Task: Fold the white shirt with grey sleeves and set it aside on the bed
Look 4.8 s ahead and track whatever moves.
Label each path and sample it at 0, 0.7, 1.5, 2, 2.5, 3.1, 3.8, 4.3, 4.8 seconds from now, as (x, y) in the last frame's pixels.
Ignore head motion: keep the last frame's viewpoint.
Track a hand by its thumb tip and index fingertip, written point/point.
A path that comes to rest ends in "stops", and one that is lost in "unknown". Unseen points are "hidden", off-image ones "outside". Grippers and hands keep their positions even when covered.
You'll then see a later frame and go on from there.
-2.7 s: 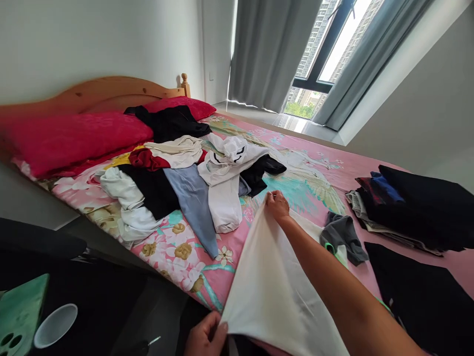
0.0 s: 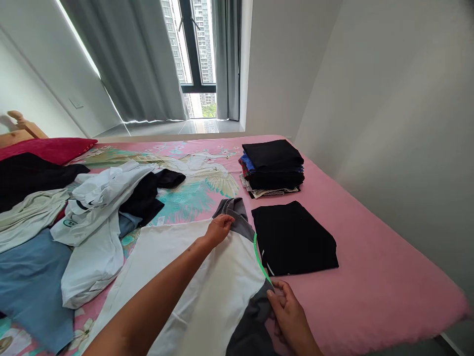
white shirt with grey sleeves: (211, 287) (187, 259) (187, 259) (207, 272) (209, 263) (205, 274) (217, 268) (227, 276) (218, 274)
folded black garment: (294, 237) (289, 236) (370, 251) (372, 255) stops
left hand: (231, 223)/(234, 221) (269, 227)/(263, 226) (330, 242)/(327, 232) (245, 206)/(249, 198) (245, 187)/(240, 185) (241, 215)/(245, 216) (257, 211)/(258, 213) (243, 233)/(244, 226) outside
right hand: (271, 288)/(273, 286) (319, 239)/(320, 235) (418, 252)/(408, 246) (283, 293)/(279, 287) unknown

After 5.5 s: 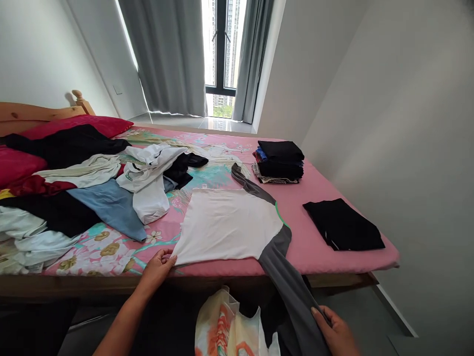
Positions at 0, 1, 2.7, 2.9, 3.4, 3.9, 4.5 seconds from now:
left hand: (177, 255)/(175, 253) (179, 256)/(175, 255) (211, 231)/(217, 225) (245, 226)/(247, 217) (205, 225)/(198, 212) (193, 221)/(188, 212) (203, 206)/(202, 200)
right hand: (313, 307)/(311, 316) (296, 233)/(294, 236) (267, 217)/(267, 214) (273, 216)/(272, 212) (256, 222)/(257, 215) (257, 219)/(257, 214) (250, 205)/(249, 201)

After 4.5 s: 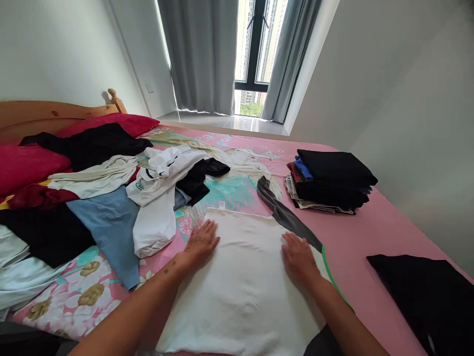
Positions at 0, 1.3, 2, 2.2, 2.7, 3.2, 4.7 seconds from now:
white shirt with grey sleeves: (244, 282) (244, 282) (244, 282) (258, 297) (261, 302) (254, 293) (275, 326)
left hand: (218, 239)/(217, 226) (223, 282)/(223, 255) outside/(178, 331) outside/(176, 333) outside/(183, 339) outside outside
right hand: (285, 248)/(282, 238) (292, 285)/(297, 264) outside outside outside unknown

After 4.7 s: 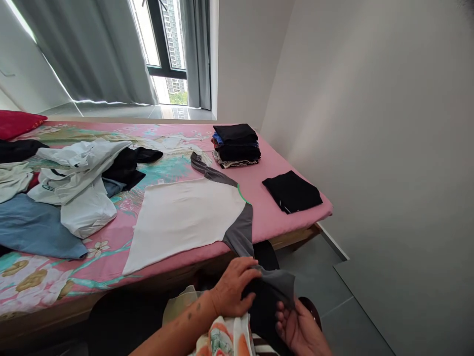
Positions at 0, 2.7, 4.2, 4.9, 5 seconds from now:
white shirt with grey sleeves: (191, 216) (180, 212) (190, 208) stops
left hand: (248, 291)/(258, 270) (124, 261)/(129, 257) (141, 229)/(137, 230) (143, 226)/(138, 224) (143, 228)/(137, 225)
right hand: (285, 295)/(281, 303) (265, 198)/(260, 198) (235, 170)/(239, 173) (235, 176)/(239, 180) (239, 189)/(244, 194)

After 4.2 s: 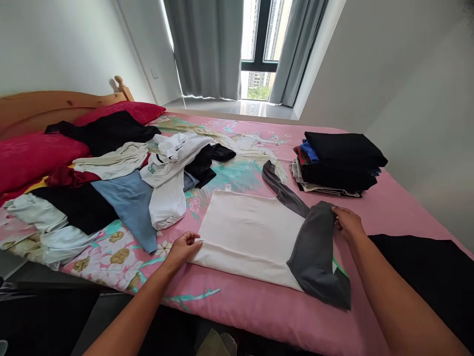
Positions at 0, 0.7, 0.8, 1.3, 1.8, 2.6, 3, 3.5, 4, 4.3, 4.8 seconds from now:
white shirt with grey sleeves: (259, 237) (256, 232) (256, 232) (255, 233) (257, 237) (255, 260) (251, 263) (252, 260) stops
left hand: (203, 242)/(200, 237) (206, 238)/(202, 228) (205, 240)/(201, 229) (204, 251)/(197, 248) (202, 251)/(195, 253) (192, 270)/(182, 278) (194, 266)/(189, 265) (192, 284)/(198, 268) (197, 289)/(206, 270) (213, 295)/(214, 266) (212, 314)/(215, 280)
right hand: (336, 203)/(341, 210) (339, 218)/(343, 224) (344, 245)/(349, 254) (345, 293)/(344, 289) (343, 293)/(347, 295) (355, 319)/(362, 325) (295, 311)/(289, 305) (272, 281)/(269, 280) (273, 286)/(266, 283) (257, 316)/(252, 294) (256, 334)/(251, 303)

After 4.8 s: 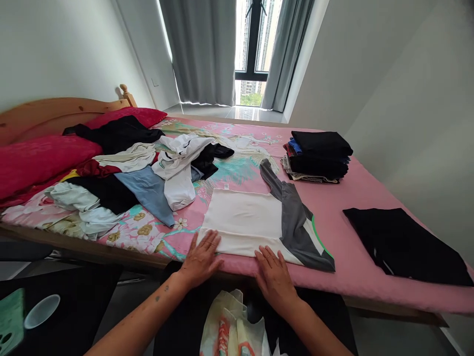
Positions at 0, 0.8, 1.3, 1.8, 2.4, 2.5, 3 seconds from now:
white shirt with grey sleeves: (253, 224) (253, 224) (250, 220) (251, 221) (262, 219) stops
left hand: (224, 263)/(225, 240) (279, 234)/(279, 228) (292, 205)/(289, 208) (290, 201)/(290, 204) (299, 187)/(299, 190) (297, 182)/(297, 183) (291, 188)/(289, 187)
right hand: (257, 273)/(252, 254) (313, 282)/(307, 269) (311, 280)/(307, 263) (331, 268)/(329, 254) (333, 268)/(327, 259) (332, 263)/(326, 259) (330, 255)/(328, 263)

